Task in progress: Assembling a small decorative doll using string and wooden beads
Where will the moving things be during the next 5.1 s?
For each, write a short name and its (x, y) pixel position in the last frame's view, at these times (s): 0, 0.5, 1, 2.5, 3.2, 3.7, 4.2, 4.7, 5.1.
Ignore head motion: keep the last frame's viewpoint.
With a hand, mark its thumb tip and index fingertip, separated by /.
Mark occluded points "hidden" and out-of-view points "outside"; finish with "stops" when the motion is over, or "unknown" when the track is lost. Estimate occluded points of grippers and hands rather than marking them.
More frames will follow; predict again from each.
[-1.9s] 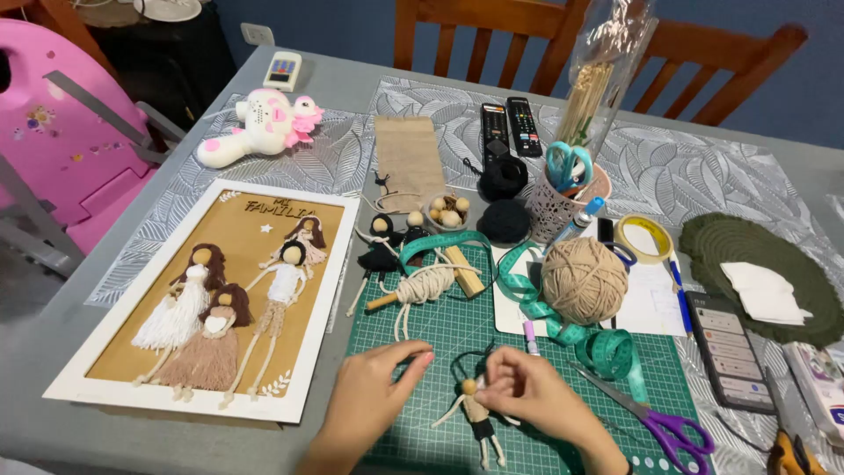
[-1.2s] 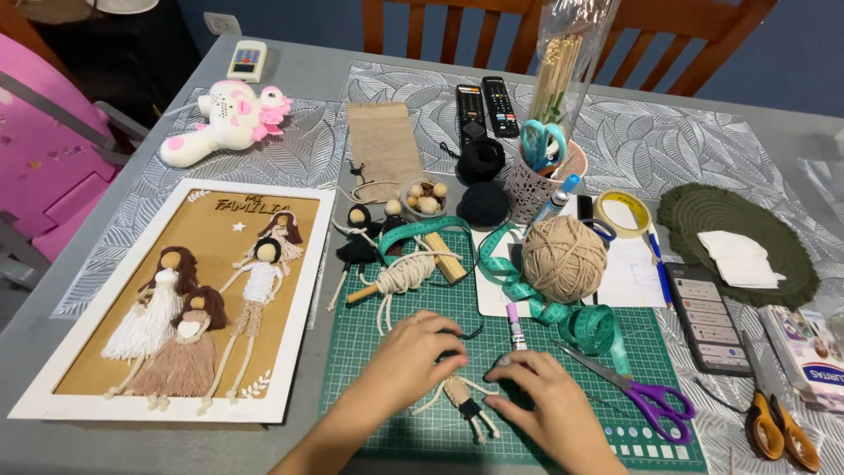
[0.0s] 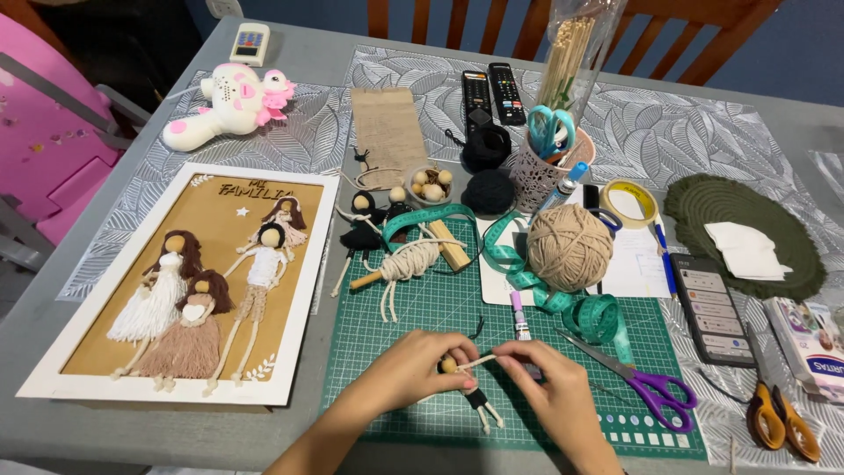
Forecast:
small string doll with wooden bead head and black shorts: (467, 384) (473, 389) (483, 391) (486, 401) (487, 388) (479, 377) (471, 377) stops
left hand: (476, 386)/(477, 367) (479, 385)/(481, 369) (483, 383)/(486, 372) (492, 389)/(497, 385) (493, 374)/(489, 365) (485, 364)/(482, 346) (476, 369)/(477, 338) (473, 368)/(470, 329) (473, 374)/(469, 327)
right hand: (502, 363)/(495, 354) (508, 363)/(505, 355) (515, 373)/(512, 368) (501, 396)/(495, 390) (500, 372)/(492, 365) (489, 368)/(490, 353) (488, 373)/(483, 362) (482, 375)/(474, 359) (486, 378)/(479, 366)

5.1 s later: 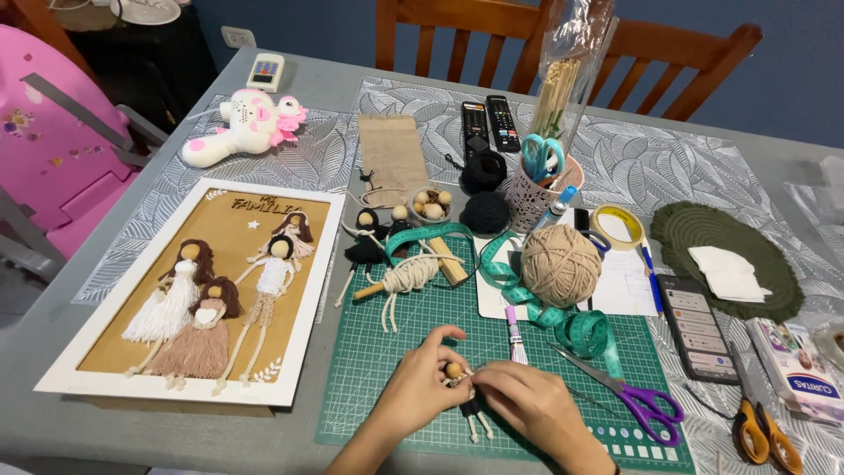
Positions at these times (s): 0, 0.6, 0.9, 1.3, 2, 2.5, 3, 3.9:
left hand: (470, 385)/(467, 340) (470, 389)/(461, 337) (476, 390)/(464, 345) (475, 391)/(466, 345) (475, 385)/(475, 377) (475, 376)/(479, 370) (482, 369)/(478, 367) (481, 366)/(485, 365)
right hand: (483, 389)/(476, 377) (477, 390)/(471, 378) (479, 384)/(476, 376) (480, 387)/(476, 378) (480, 386)/(484, 380) (483, 373)/(481, 377) (483, 370)/(485, 373) (490, 372)/(491, 368)

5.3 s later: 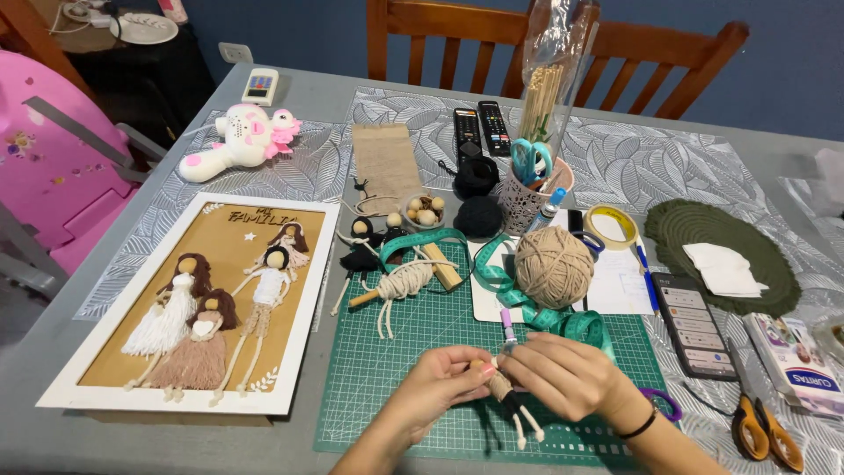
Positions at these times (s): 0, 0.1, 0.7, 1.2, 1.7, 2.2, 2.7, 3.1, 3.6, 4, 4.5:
small string doll with wooden bead head and black shorts: (500, 387) (499, 389) (491, 391) (489, 387) (487, 386) (495, 392) (490, 395) (492, 393) (488, 394) (487, 393) (481, 383)
left hand: (491, 370)/(496, 361) (495, 370)/(498, 366) (493, 368)/(494, 370) (496, 373)/(494, 367) (487, 368)/(488, 356) (496, 374)/(504, 366) (499, 371)/(501, 372) (503, 367)/(504, 372) (500, 371)/(501, 374) (500, 369)/(500, 374) (479, 347)/(480, 348)
right hand: (512, 378)/(506, 360) (509, 378)/(507, 360) (515, 374)/(509, 353) (499, 379)/(503, 377) (505, 384)/(505, 352) (509, 378)/(509, 367) (511, 384)/(507, 369) (513, 371)/(516, 366) (516, 365)/(518, 369) (509, 383)/(508, 367) (497, 372)/(494, 362)

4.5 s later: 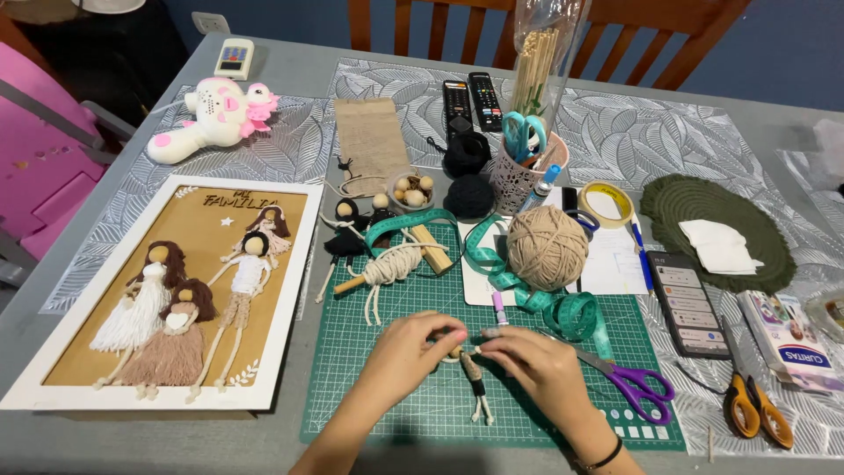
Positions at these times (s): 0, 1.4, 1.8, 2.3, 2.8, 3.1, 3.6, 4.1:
left hand: (468, 333)/(470, 334) (491, 355)/(493, 353) (497, 358)/(493, 355) (496, 362)/(497, 357) (489, 359)/(488, 353) (484, 356)/(490, 348) (496, 364)/(499, 347) (495, 366)/(486, 359)
right hand: (487, 358)/(484, 348) (500, 357)/(500, 354) (500, 360)/(501, 359) stops

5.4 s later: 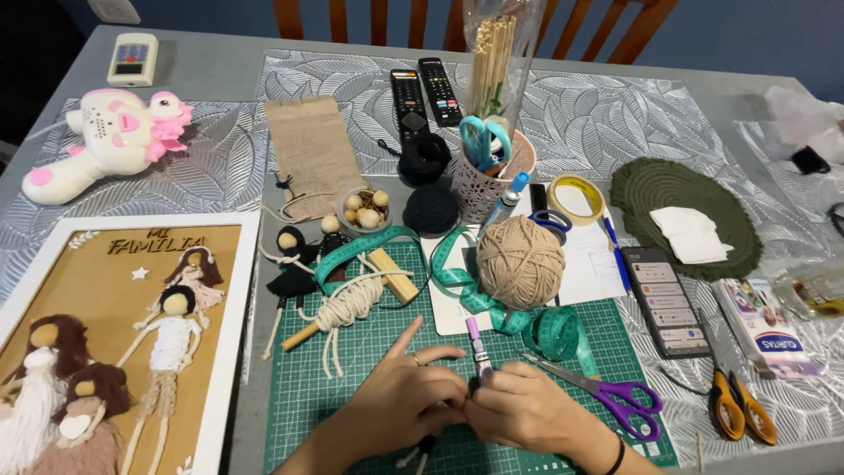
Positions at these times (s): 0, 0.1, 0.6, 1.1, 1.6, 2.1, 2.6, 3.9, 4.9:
small string doll with wooden bead head and black shorts: (433, 433) (430, 435) (434, 418) (438, 422) (443, 420) (451, 413) (446, 418) (438, 420) (452, 408)
left hand: (466, 411)/(453, 417) (461, 412)/(455, 415) (471, 408)/(454, 403) (461, 398)/(451, 400) (460, 386)/(446, 397) (455, 391)/(451, 402) (459, 397)/(445, 407) (460, 393)/(449, 405) (462, 417)/(462, 353)
right hand: (467, 419)/(478, 415) (467, 427)/(476, 416) (474, 402)/(476, 399) (464, 409)/(475, 404) (460, 404)/(468, 398) (472, 393)/(479, 390) (470, 404)/(472, 401) (455, 411)/(468, 405) (473, 400)/(477, 391)

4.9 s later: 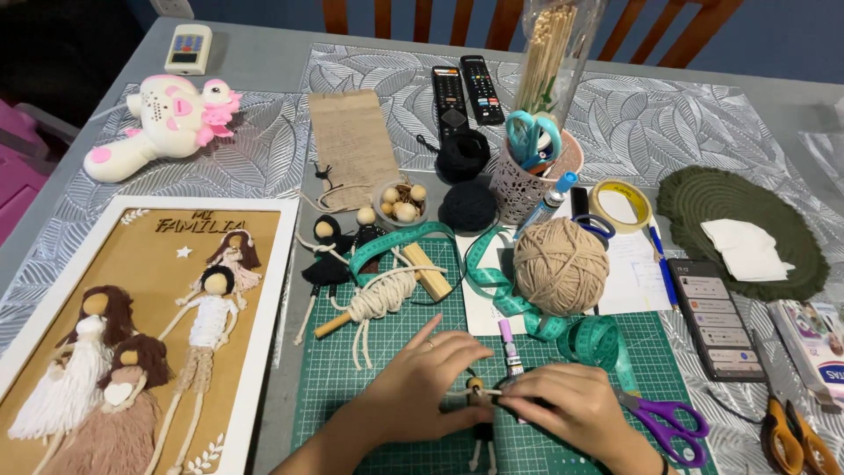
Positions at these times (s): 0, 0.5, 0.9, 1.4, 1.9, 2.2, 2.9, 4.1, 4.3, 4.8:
small string doll with wooden bead head and black shorts: (481, 410) (482, 395) (483, 394) (484, 391) (483, 389) (479, 378) (475, 379) (473, 384) stops
left hand: (492, 420)/(493, 355) (488, 408)/(478, 375) (485, 401)/(485, 367) (485, 389)/(483, 369) (484, 378)/(482, 369) (477, 366)/(478, 361) (477, 367)/(477, 350) (480, 387)/(477, 382) (479, 384)/(479, 380) (479, 377)/(478, 374)
right hand: (504, 404)/(508, 395) (502, 403)/(508, 394) (487, 401)/(492, 378) (485, 397)/(488, 371) (487, 400)/(503, 366) (503, 386)/(504, 349) (521, 357)/(513, 342) (512, 388)/(507, 377) (519, 383)/(515, 365) (507, 377)/(519, 374)

